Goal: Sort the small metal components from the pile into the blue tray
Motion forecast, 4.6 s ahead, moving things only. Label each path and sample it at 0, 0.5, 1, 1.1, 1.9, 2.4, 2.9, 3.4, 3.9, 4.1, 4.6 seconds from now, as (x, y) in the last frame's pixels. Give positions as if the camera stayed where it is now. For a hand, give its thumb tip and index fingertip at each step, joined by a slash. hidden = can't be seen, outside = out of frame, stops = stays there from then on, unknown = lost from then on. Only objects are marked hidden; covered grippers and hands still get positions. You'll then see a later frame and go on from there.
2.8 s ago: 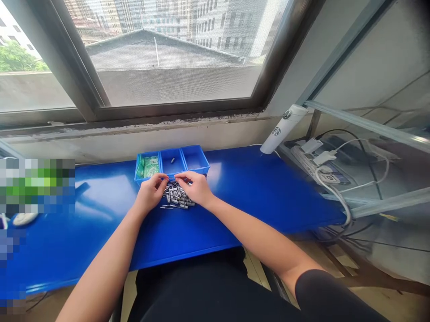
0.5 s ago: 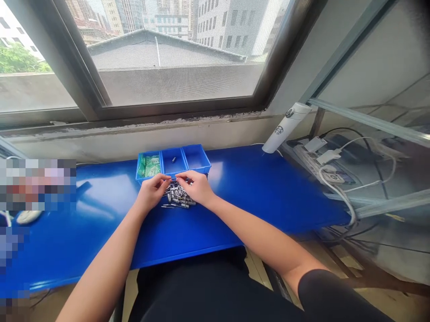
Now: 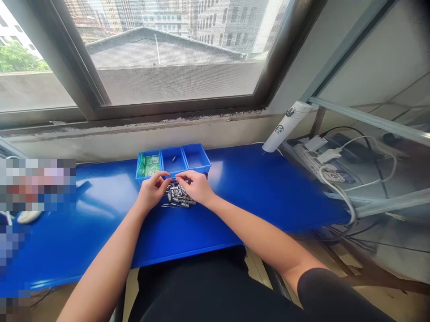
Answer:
thin metal pin: (173, 177) (173, 177) (175, 178) (174, 177) (175, 178) (173, 179) (191, 164) (202, 162) stops
right hand: (177, 179)/(174, 178) (177, 179)/(174, 178) (177, 179)/(174, 177) (177, 180)/(173, 178) (176, 178)/(177, 180) (176, 180)/(175, 179) (190, 165)/(190, 162) (177, 189)/(172, 185) (172, 201)/(164, 195) (170, 202)/(164, 198) (167, 207)/(164, 201)

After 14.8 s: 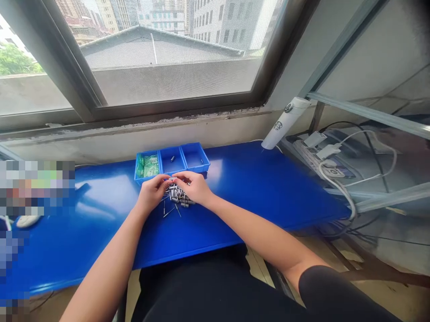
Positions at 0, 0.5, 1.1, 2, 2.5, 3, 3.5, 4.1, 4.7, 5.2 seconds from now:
short silver metal cylinder: (171, 178) (172, 178) (173, 177) (170, 179) (175, 178) (176, 175) (176, 170) (173, 166) stops
left hand: (171, 182)/(171, 180) (172, 183)/(172, 178) (174, 184)/(172, 180) (169, 181)/(173, 181) (165, 179)/(170, 181) (162, 177)/(166, 174) (164, 179)/(166, 173) stops
right hand: (174, 180)/(171, 178) (174, 179)/(172, 178) (175, 180)/(171, 180) (172, 182)/(172, 179) (174, 180)/(174, 180) (175, 178)/(175, 176) (178, 179)/(174, 170) (174, 192)/(171, 188) stops

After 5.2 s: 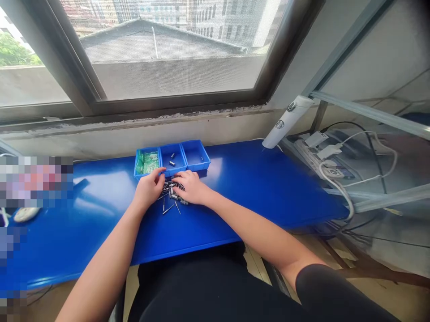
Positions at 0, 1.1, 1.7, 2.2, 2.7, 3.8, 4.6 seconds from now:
right hand: (173, 188)/(171, 182) (172, 188)/(171, 182) (172, 187)/(172, 183) (177, 176)/(174, 176) stops

